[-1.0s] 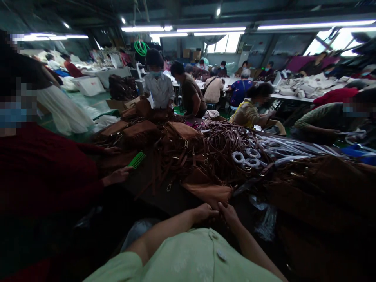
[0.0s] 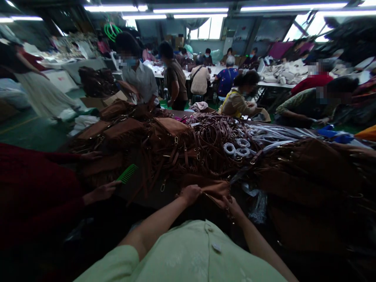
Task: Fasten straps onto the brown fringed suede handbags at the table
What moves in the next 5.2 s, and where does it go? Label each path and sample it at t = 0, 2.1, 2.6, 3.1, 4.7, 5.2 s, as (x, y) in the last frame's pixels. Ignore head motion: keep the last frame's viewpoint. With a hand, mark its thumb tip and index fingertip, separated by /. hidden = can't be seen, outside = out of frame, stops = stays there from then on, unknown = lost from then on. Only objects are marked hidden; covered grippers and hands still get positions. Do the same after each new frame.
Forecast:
brown fringed suede handbag: (210, 190) (203, 187) (202, 187) (203, 186) (204, 188) (203, 189)
right hand: (221, 200)/(225, 196) (225, 199)/(220, 197) (225, 200)/(220, 198) (222, 195)/(219, 193) (288, 231)/(284, 233) (221, 229)/(219, 234)

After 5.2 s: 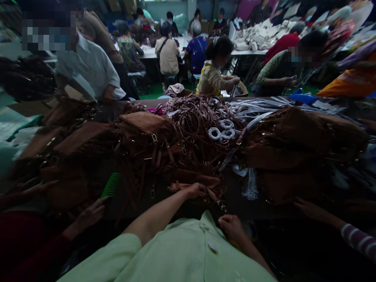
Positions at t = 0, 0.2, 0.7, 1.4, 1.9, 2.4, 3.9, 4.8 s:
coiled strap in white wrapping: (214, 133) (214, 133) (214, 133) (214, 133) (214, 133) (214, 133) (189, 180) (183, 179)
left hand: (205, 197)/(207, 196) (206, 197)/(208, 195) (205, 196)/(207, 196) (207, 194)/(207, 192) (207, 192)/(207, 190) (207, 187)/(205, 184) (190, 186)/(190, 185) (200, 181)/(202, 180)
right hand: (220, 221)/(219, 225) (220, 223)/(219, 229) (217, 223)/(216, 228) (213, 216)/(210, 213) (209, 197)/(207, 198) (207, 188)/(206, 189) stops

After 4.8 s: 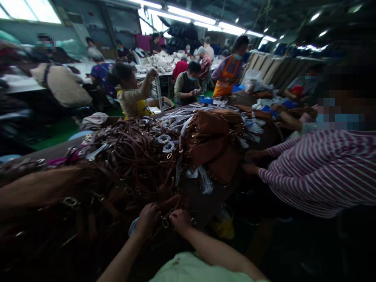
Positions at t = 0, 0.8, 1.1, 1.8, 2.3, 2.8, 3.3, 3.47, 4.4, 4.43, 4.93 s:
brown fringed suede handbag: (162, 213) (161, 218) (162, 217) (160, 218) (159, 218) (158, 223) stops
left hand: (159, 213)/(161, 210) (157, 216)/(159, 214) (167, 211)/(169, 209) (167, 213)/(170, 209) (169, 211)/(169, 212) (167, 205)/(168, 206) (168, 211)/(170, 207) (169, 211)/(169, 206) (170, 213)/(170, 209) (170, 213)/(170, 210) (165, 217)/(166, 212)
right hand: (172, 216)/(170, 217) (171, 216)/(170, 217) (171, 215)/(170, 216) (171, 212)/(171, 214) (170, 213)/(170, 214) (172, 211)/(171, 211) (174, 205)/(175, 204) (172, 208)/(173, 207) (171, 212)/(172, 212) (171, 213)/(172, 212) (170, 219)/(171, 220)

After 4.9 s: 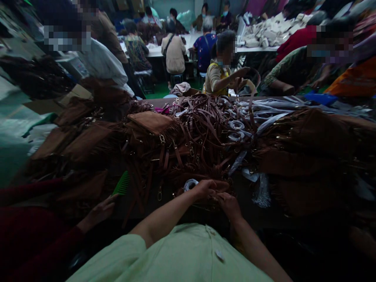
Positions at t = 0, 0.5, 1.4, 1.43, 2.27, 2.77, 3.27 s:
coiled strap in white wrapping: (192, 186) (199, 193) (208, 212) (208, 210) hidden hidden hidden
left hand: (214, 192)/(215, 189) (196, 192)/(196, 185) (201, 188)/(203, 188) (201, 189)/(204, 189) (192, 205)/(191, 195) (188, 210)/(186, 208) (188, 201)/(184, 200)
right hand: (217, 197)/(215, 198) (204, 195)/(209, 190) (216, 209)/(212, 205) (216, 207)/(212, 205) unknown

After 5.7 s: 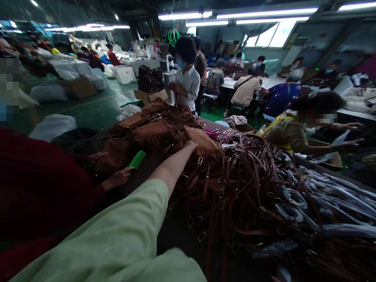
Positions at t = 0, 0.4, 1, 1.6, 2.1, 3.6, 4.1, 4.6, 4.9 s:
brown fringed suede handbag: (203, 143) (208, 154) (217, 223) (229, 256) (230, 261) (221, 240) (222, 241) (223, 244) (216, 254)
left hand: (200, 144)/(197, 146) (210, 161)/(207, 163) (206, 234)/(206, 244) outside (193, 251)/(190, 248) unknown

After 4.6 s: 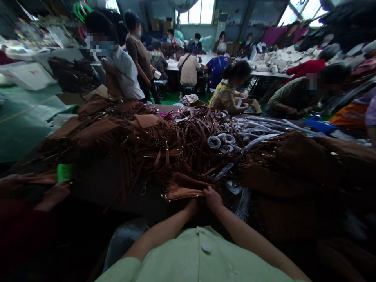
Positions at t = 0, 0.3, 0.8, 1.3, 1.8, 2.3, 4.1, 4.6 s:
brown fringed suede handbag: (188, 187) (182, 194) (184, 197) (186, 198) (186, 198) (186, 198) (186, 197) (183, 199)
right hand: (208, 195)/(205, 194) (201, 196)/(199, 196) (200, 203)/(199, 200) (238, 197)/(239, 197) (238, 197)/(239, 197) (246, 200)/(246, 200) (220, 202)/(218, 204) (202, 215)/(201, 218)

